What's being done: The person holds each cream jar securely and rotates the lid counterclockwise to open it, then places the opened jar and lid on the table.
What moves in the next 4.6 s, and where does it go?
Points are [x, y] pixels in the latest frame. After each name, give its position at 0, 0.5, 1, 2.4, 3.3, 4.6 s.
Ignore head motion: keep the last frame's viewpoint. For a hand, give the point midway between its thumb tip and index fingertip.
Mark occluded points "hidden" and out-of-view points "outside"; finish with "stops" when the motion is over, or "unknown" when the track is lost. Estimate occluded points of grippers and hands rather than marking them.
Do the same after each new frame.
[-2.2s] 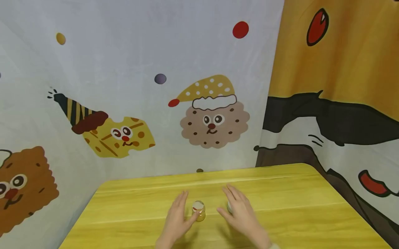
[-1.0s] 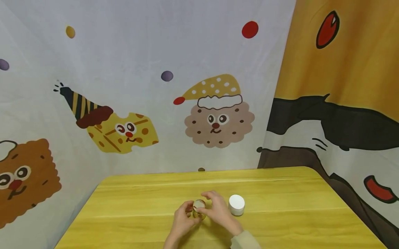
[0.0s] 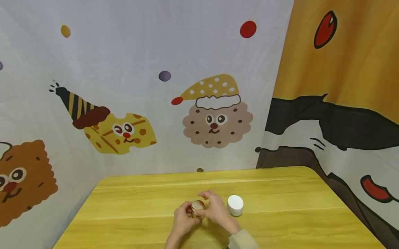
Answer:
gold cream jar: [198, 211] [197, 207] [199, 197] [211, 194] [210, 197] [209, 198]
shiny gold lid: [198, 205] [197, 201] [199, 190] [212, 184] [210, 187] [209, 188]
left hand: [200, 213] [199, 207] [201, 199] [215, 194] stops
right hand: [197, 205] [198, 200] [200, 192] [210, 186] stops

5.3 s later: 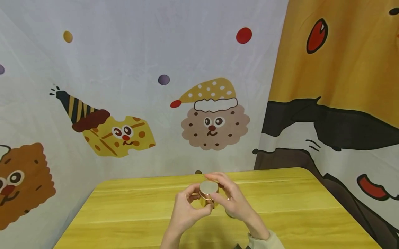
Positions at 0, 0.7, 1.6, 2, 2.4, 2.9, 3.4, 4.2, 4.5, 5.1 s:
gold cream jar: [208, 198] [208, 198] [208, 197] [208, 197] [208, 197] [208, 198] [208, 198] [203, 197] [199, 197] [189, 201]
shiny gold lid: [209, 188] [209, 189] [209, 188] [209, 188] [208, 188] [209, 188] [209, 187] [220, 182] [225, 183] [241, 193]
left hand: [213, 197] [212, 198] [212, 198] [212, 197] [212, 197] [213, 198] [213, 198] [205, 199] [202, 200] [191, 204]
right hand: [208, 185] [209, 185] [209, 190] [209, 186] [209, 186] [209, 190] [209, 187] [221, 182] [226, 183] [243, 194]

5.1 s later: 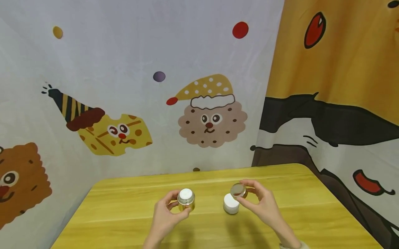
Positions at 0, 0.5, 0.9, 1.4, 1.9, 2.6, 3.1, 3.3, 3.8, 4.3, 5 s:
gold cream jar: [186, 199] [181, 202] [179, 203] [176, 204] [171, 206] [168, 208] [166, 208] [166, 209] [163, 212] [161, 216] [161, 224]
shiny gold lid: [238, 191] [253, 198] [260, 202] [265, 208] [271, 222] [274, 237] [275, 241] stops
left hand: [188, 203] [184, 205] [181, 207] [178, 207] [174, 209] [170, 212] [169, 212] [168, 213] [165, 217] [162, 221] [161, 228]
right hand: [240, 192] [253, 197] [259, 203] [261, 209] [266, 223] [270, 240] [270, 244] stops

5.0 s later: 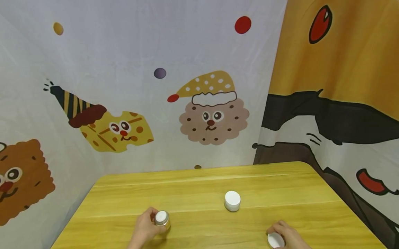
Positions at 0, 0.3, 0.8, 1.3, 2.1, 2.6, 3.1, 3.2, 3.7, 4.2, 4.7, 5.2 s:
left hand: [162, 224] [163, 226] [163, 227] [163, 228] [166, 220] [181, 206] [207, 201] [211, 200] [222, 199] [228, 201] [232, 203] [233, 205]

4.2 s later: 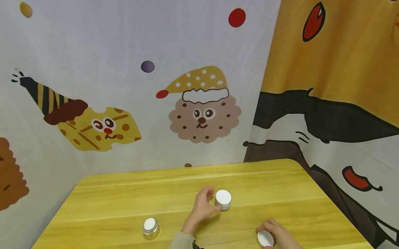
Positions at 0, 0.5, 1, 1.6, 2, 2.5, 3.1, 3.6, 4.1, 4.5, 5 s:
white cream jar with lid: [223, 200] [223, 200] [223, 200] [218, 198] [213, 196] [209, 191] [209, 186] [207, 181] stops
left hand: [219, 201] [223, 203] [224, 204] [220, 202] [215, 200] [210, 195] [211, 189] [209, 184] stops
right hand: [259, 241] [259, 240] [260, 240] [260, 241] [259, 240] [259, 238] [254, 216] [239, 195] [224, 177] [213, 177] [207, 180]

